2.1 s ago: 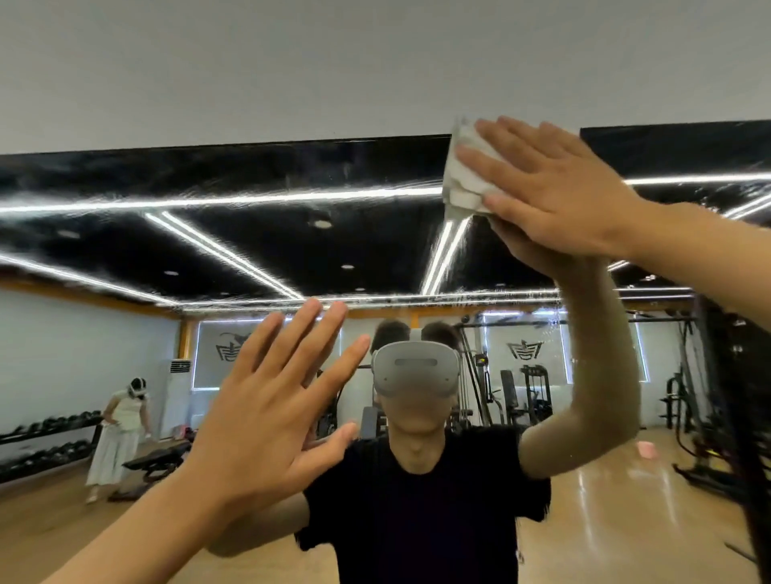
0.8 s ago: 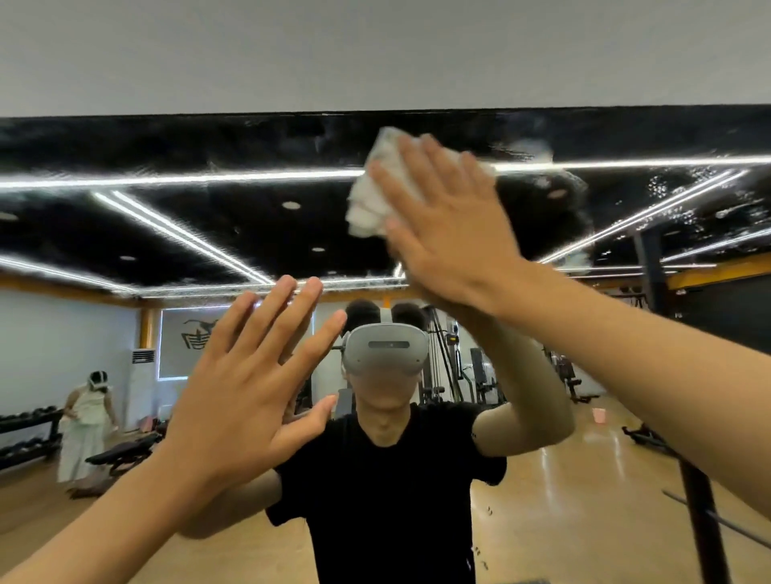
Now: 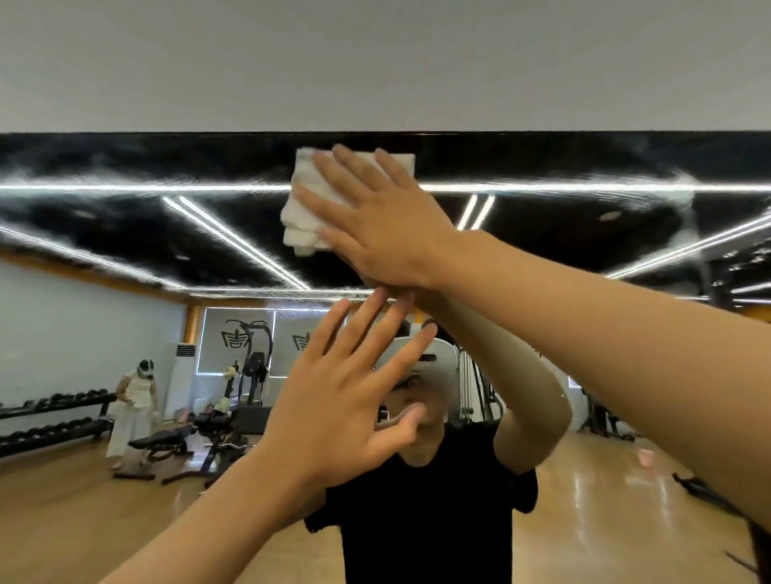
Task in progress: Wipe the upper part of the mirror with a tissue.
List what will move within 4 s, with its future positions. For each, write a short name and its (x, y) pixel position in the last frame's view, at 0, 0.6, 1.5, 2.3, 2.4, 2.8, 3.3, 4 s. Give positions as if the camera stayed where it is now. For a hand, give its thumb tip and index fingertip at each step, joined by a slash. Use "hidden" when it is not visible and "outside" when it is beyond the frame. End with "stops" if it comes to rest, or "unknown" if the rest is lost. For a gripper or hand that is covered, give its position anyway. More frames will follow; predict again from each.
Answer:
folded white tissue: (347, 199) (590, 186) (631, 319) (652, 269) (673, 269) (685, 175) (671, 165) (551, 219)
left hand: (413, 398)/(423, 320) (419, 396)/(421, 318) (419, 397)/(429, 314) (569, 454)/(585, 370) (581, 452)/(607, 370) (590, 454)/(602, 370) (573, 455)/(591, 370) (580, 453)/(596, 367)
right hand: (323, 227)/(301, 179) (567, 202)/(577, 155) (618, 359)/(579, 301) (629, 302)/(598, 242) (651, 300)/(623, 243) (651, 191)/(651, 139) (645, 187)/(622, 134) (530, 251)/(508, 194)

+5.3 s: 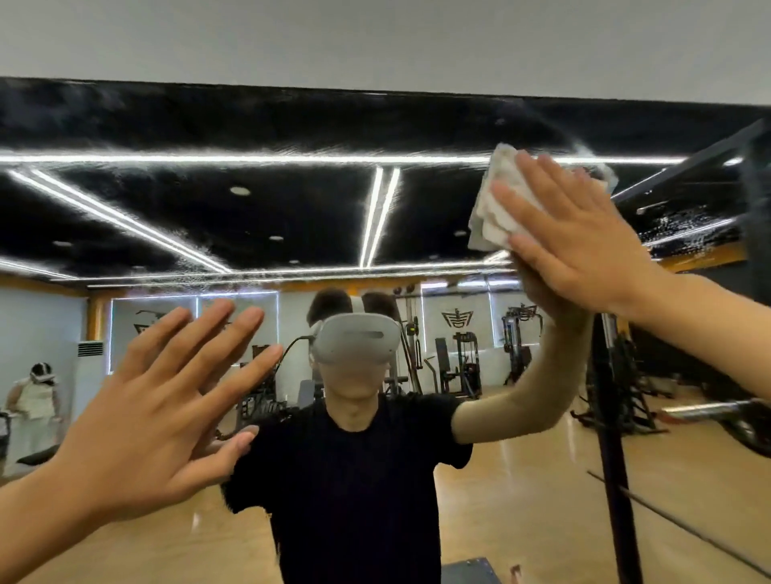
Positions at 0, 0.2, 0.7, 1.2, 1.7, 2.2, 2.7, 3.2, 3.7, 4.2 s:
folded white tissue: (530, 202) (510, 123) (473, 131) (256, 215) (551, 136) (225, 214) (593, 223) (602, 227) (605, 150) (628, 187)
left hand: (252, 424)/(273, 337) (251, 424)/(273, 337) (256, 425)/(276, 336) (244, 427)/(267, 340) (256, 420)/(273, 336) (246, 422)/(267, 335) (241, 431)/(263, 338) (504, 396)/(518, 319) (512, 384)/(520, 311) (512, 385)/(521, 312)
right hand: (513, 231)/(497, 177) (476, 129)/(483, 76) (451, 154)/(439, 100) (249, 256)/(211, 206) (517, 144)/(524, 95) (209, 255)/(174, 202) (574, 248)/(561, 197) (577, 254)/(565, 203) (589, 166)/(582, 116) (607, 210)/(597, 157)

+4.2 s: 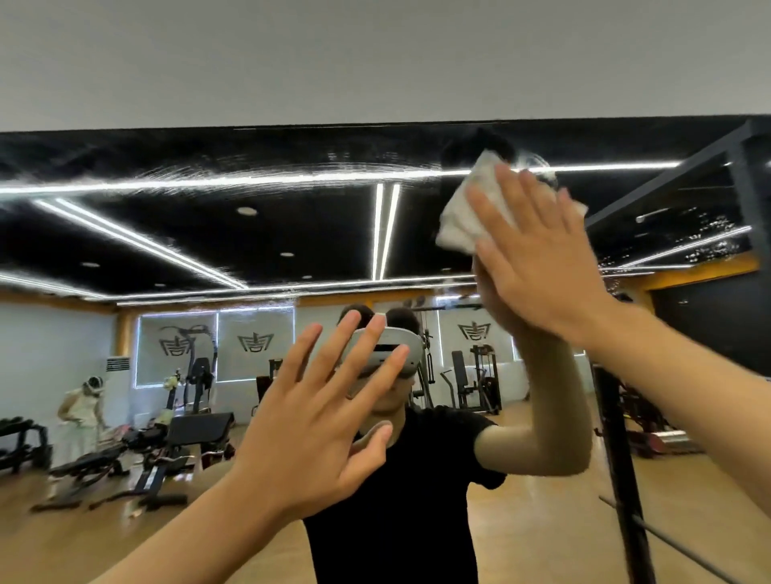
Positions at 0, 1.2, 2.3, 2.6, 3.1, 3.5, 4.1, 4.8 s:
folded white tissue: (504, 211) (531, 186) (552, 180) (562, 257) (607, 260) (653, 138) (693, 166) (698, 232)
left hand: (381, 419)/(392, 342) (381, 421)/(393, 342) (381, 419)/(392, 341) (378, 421)/(389, 342) (377, 422)/(390, 338) (388, 416)/(390, 336) (388, 417)/(397, 337) (420, 414)/(393, 345)
right hand: (479, 235)/(476, 180) (513, 213)/(494, 167) (536, 207)/(508, 160) (548, 294)/(522, 239) (591, 296)/(564, 240) (615, 154)/(631, 94) (653, 173)/(667, 129) (668, 260)/(653, 209)

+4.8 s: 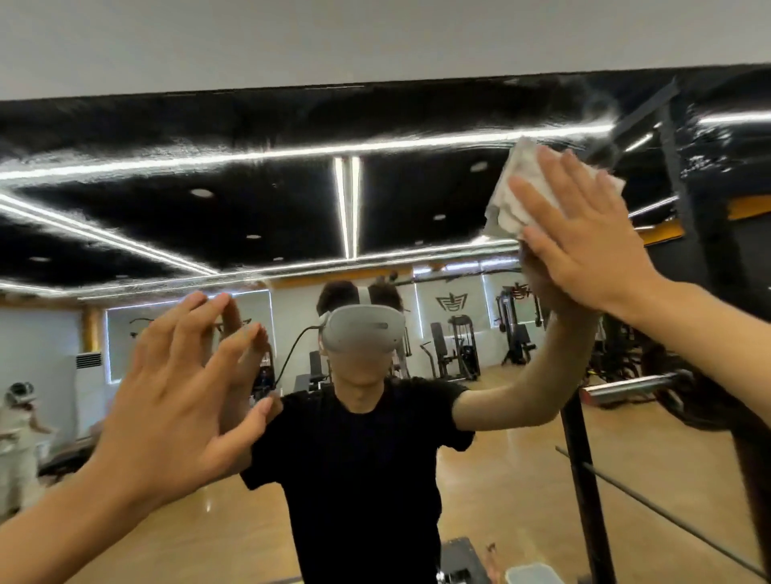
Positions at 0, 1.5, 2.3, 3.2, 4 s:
folded white tissue: (548, 195) (622, 100) (484, 178) (532, 160) (690, 184)
left hand: (268, 395)/(250, 328) (532, 372)/(540, 298) (532, 367)/(536, 298) (537, 370)/(543, 299) (662, 338)/(677, 268)
right hand: (522, 225)/(512, 173) (593, 115)/(596, 61) (473, 214)/(449, 162) (518, 195)/(494, 149) (669, 216)/(653, 166)

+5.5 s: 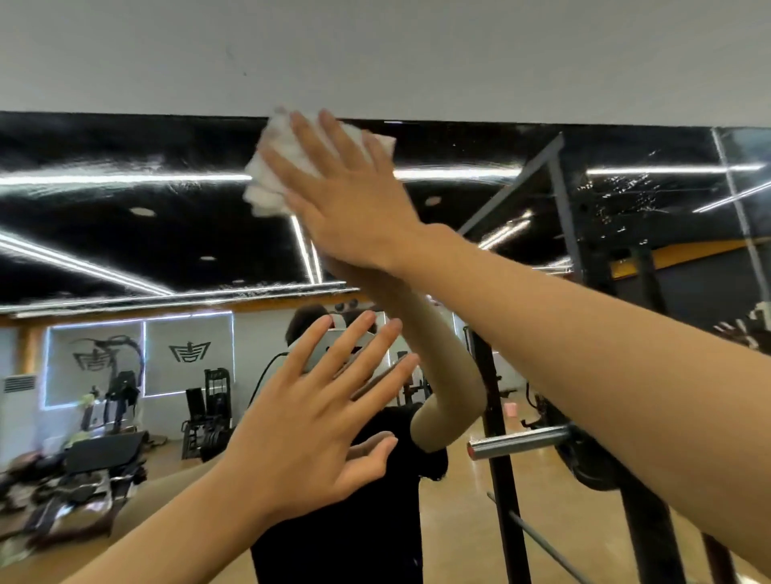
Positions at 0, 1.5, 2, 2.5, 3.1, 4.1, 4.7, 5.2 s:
folded white tissue: (316, 166) (511, 285) (526, 180) (490, 159) (621, 216) (581, 178) (515, 208) (708, 275)
left hand: (387, 428)/(399, 347) (389, 429)/(399, 346) (387, 428)/(399, 347) (385, 427)/(401, 346) (450, 427)/(447, 357) (547, 408)/(554, 336) stops
right hand: (287, 195)/(267, 139) (491, 320)/(479, 267) (500, 199)/(504, 150) (460, 176)/(457, 126) (593, 238)/(586, 197) (565, 206)/(545, 158) (510, 238)/(479, 199) (688, 301)/(676, 253)

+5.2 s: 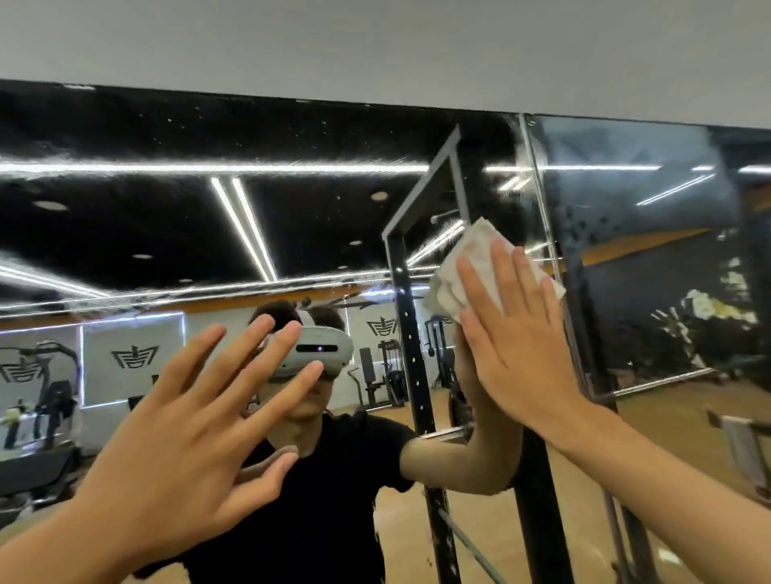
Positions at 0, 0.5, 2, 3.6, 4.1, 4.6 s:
folded white tissue: (488, 277) (512, 228) (335, 116) (513, 256) (536, 405) (555, 420)
left hand: (288, 444)/(306, 351) (291, 444)/(308, 352) (291, 444)/(307, 353) (293, 436)/(305, 348) (296, 436)/(305, 345) (276, 467)/(300, 381)
right hand: (465, 307)/(462, 251) (486, 232)/(505, 192) (323, 144)/(305, 90) (490, 278)/(498, 230) (506, 428)/(528, 365) (525, 443)/(568, 387)

